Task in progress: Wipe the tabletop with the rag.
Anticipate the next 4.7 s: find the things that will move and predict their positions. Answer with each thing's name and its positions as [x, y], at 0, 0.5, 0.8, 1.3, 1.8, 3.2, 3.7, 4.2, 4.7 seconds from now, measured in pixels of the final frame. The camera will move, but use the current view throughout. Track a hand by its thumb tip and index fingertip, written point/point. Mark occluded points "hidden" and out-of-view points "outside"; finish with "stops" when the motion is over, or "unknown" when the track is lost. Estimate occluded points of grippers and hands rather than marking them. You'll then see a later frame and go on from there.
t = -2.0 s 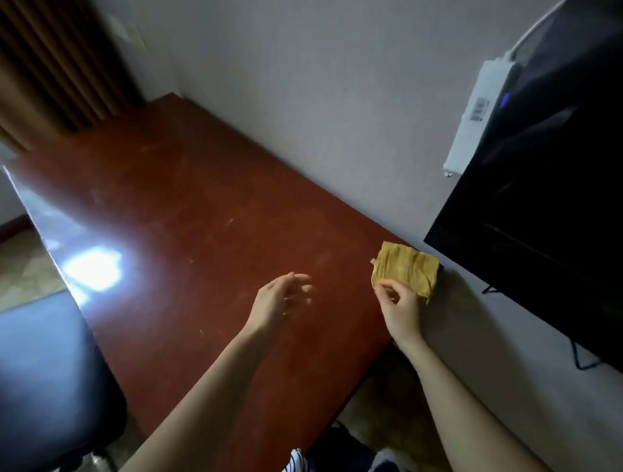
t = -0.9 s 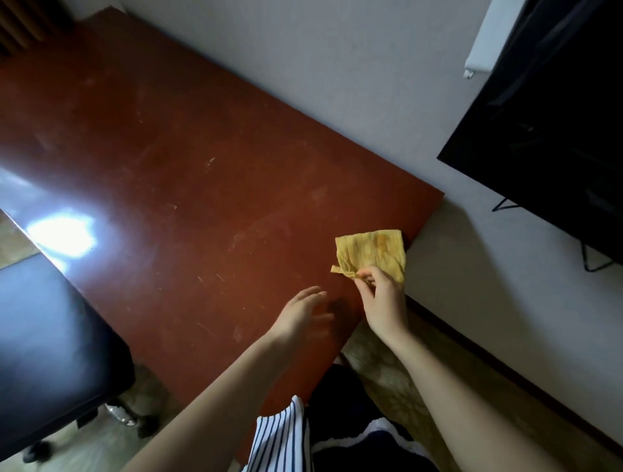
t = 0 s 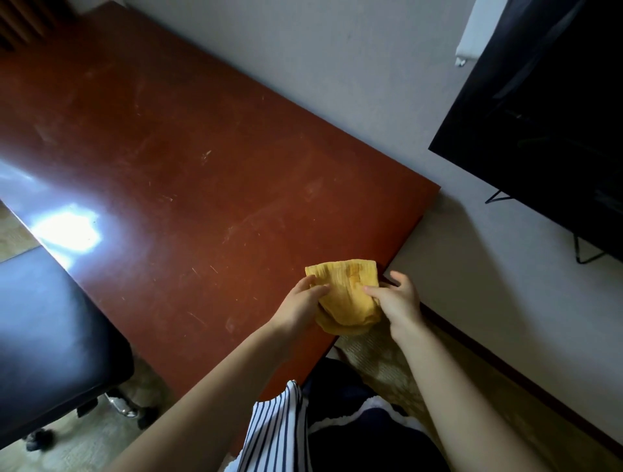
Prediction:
yellow rag: [345, 294] [401, 209] [356, 253] [369, 221] [395, 188] [357, 223] [309, 334] [287, 361] [249, 378]
left hand: [327, 286]/[320, 274] [318, 259]/[323, 251] [304, 271]/[312, 263] [303, 264]/[313, 259] [330, 309]/[338, 275] [285, 348]/[245, 311] [257, 443]/[182, 386] [244, 463]/[186, 401] [206, 441]/[178, 403]
right hand: [363, 286]/[389, 270] [383, 228]/[380, 212] [329, 288]/[330, 256] [344, 242]/[333, 221] [361, 193]/[361, 171] [320, 229]/[315, 211] [281, 359]/[271, 332] [262, 382]/[248, 352] [266, 425]/[236, 429]

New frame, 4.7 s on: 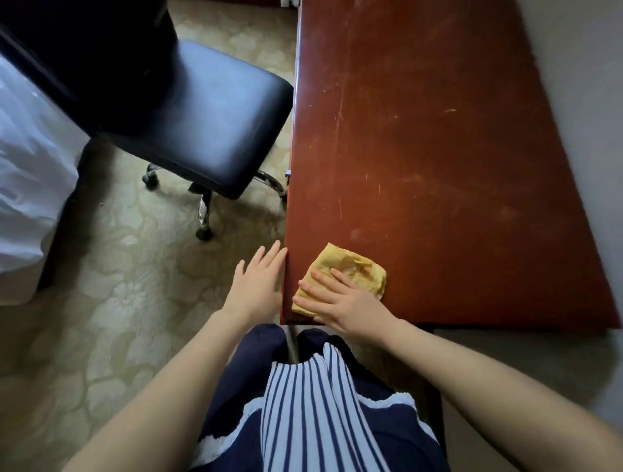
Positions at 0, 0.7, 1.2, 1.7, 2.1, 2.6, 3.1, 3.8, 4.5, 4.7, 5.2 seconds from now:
yellow rag: [341, 278] [404, 230] [345, 263] [343, 267] [332, 276] [345, 292] [307, 232] [346, 289] [385, 269] [367, 226] [316, 155]
left hand: [278, 282]/[284, 242] [306, 298]/[291, 246] [286, 298]/[281, 253] [284, 298]/[276, 263] [290, 309]/[274, 263] [283, 308]/[264, 268] [255, 320]/[233, 284] [314, 269]/[295, 208] [315, 274]/[299, 194] [314, 272]/[299, 194] [313, 266]/[275, 195]
right hand: [316, 316]/[298, 297] [379, 244]/[368, 222] [321, 295]/[304, 273] [327, 273]/[331, 248] [316, 285]/[315, 271] [349, 311]/[329, 293] [294, 240]/[285, 221] [343, 311]/[329, 287] [371, 280]/[373, 255] [360, 239]/[352, 216] [308, 162]/[298, 156]

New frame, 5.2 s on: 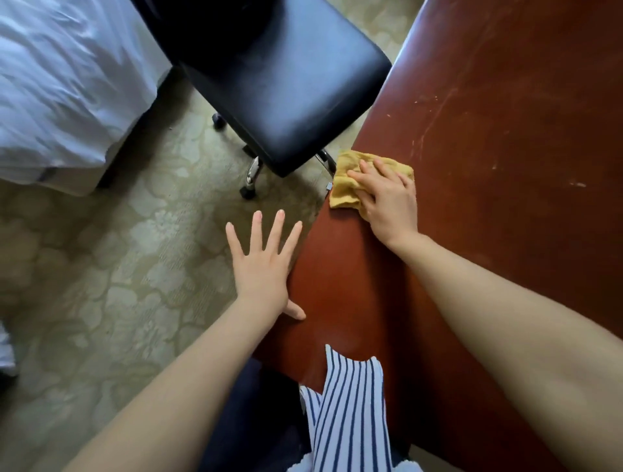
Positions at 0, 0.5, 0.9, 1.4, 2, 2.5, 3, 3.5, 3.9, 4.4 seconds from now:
yellow rag: [369, 182] [347, 277] [385, 351] [525, 391] [558, 328] [515, 372] outside [612, 359] [481, 333] [544, 383]
left hand: [307, 309]/[297, 215] [306, 313]/[307, 220] [352, 339]/[391, 250] [420, 345]/[398, 239] [427, 355]/[406, 240] [433, 360]/[399, 237] [436, 363]/[406, 240] stops
right hand: [355, 187]/[348, 174] [329, 293]/[327, 265] [359, 363]/[373, 334] [498, 398]/[518, 379] [523, 316]/[542, 306] [483, 378]/[502, 359] outside [590, 334]/[608, 333] [446, 334]/[457, 320] [525, 398]/[535, 376]

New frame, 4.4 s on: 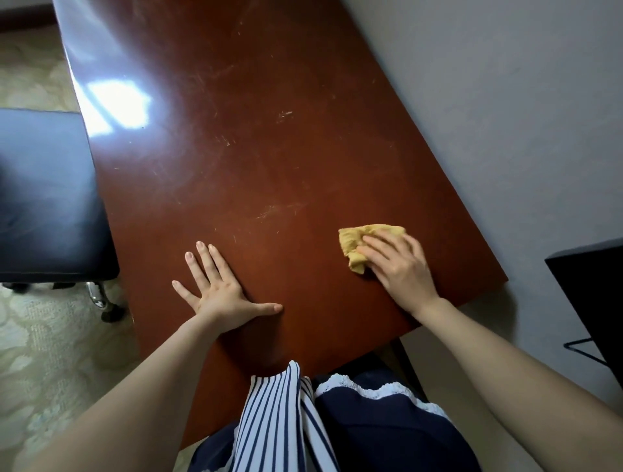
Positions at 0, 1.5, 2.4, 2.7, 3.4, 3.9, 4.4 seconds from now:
yellow rag: [370, 245] [341, 235] [246, 207] [261, 243] [424, 218] [403, 165] [327, 224]
right hand: [372, 264]/[362, 246] [349, 257]/[333, 239] [233, 225]/[219, 210] [254, 267]/[238, 252] [420, 234]/[418, 217] [391, 174]/[392, 158] [314, 239]/[304, 222]

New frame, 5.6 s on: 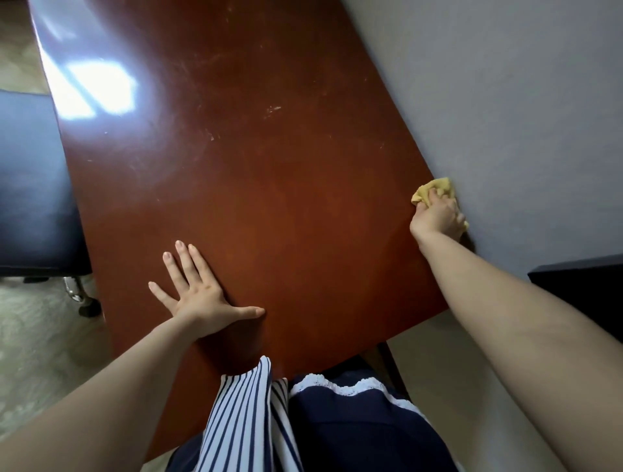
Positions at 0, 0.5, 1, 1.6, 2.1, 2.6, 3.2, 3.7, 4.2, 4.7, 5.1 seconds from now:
yellow rag: [437, 200] [345, 243] [398, 302] [454, 256] [326, 320] [185, 411] [206, 256] [143, 318] [111, 275] [111, 176] [195, 192]
left hand: [270, 309]/[184, 242] [273, 313]/[190, 245] [271, 318]/[194, 247] [235, 312]/[206, 252] [181, 400]/[161, 324] [104, 405]/[110, 351] [74, 377]/[68, 332] outside [6, 288]/[33, 251] [15, 209]/[39, 181] [70, 167]/[102, 157]
right hand: [423, 201]/[433, 187] [331, 259]/[325, 237] [387, 324]/[385, 300] [438, 261]/[448, 247] [309, 339]/[309, 315] [190, 445]/[167, 442] [202, 275]/[194, 255] [113, 330]/[126, 305] [92, 295]/[87, 275] [96, 188]/[94, 172] [177, 199]/[188, 186]

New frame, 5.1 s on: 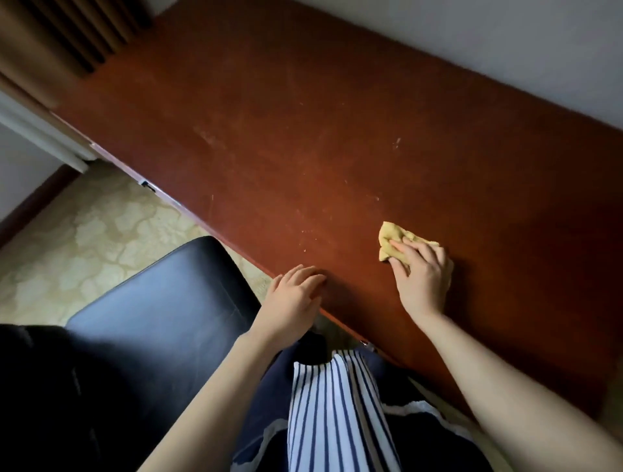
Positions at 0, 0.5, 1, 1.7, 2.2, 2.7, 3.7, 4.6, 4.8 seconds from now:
yellow rag: [406, 247] [424, 314] [491, 228] [451, 284] [432, 210] [391, 199] [504, 208] [478, 207] [488, 236]
left hand: [318, 291]/[324, 269] [357, 296]/[371, 262] [373, 317]/[376, 269] [422, 306]/[388, 247] [401, 283]/[398, 241] [394, 277]/[394, 241] [418, 239]/[414, 202] [424, 238]/[411, 207] [432, 234]/[419, 201]
right hand: [392, 263]/[395, 246] [417, 335]/[412, 311] [484, 233]/[485, 215] [441, 306]/[428, 288] [433, 228]/[421, 211] [383, 213]/[365, 200] [508, 228]/[493, 209] [450, 224]/[450, 202] [472, 257]/[476, 242]

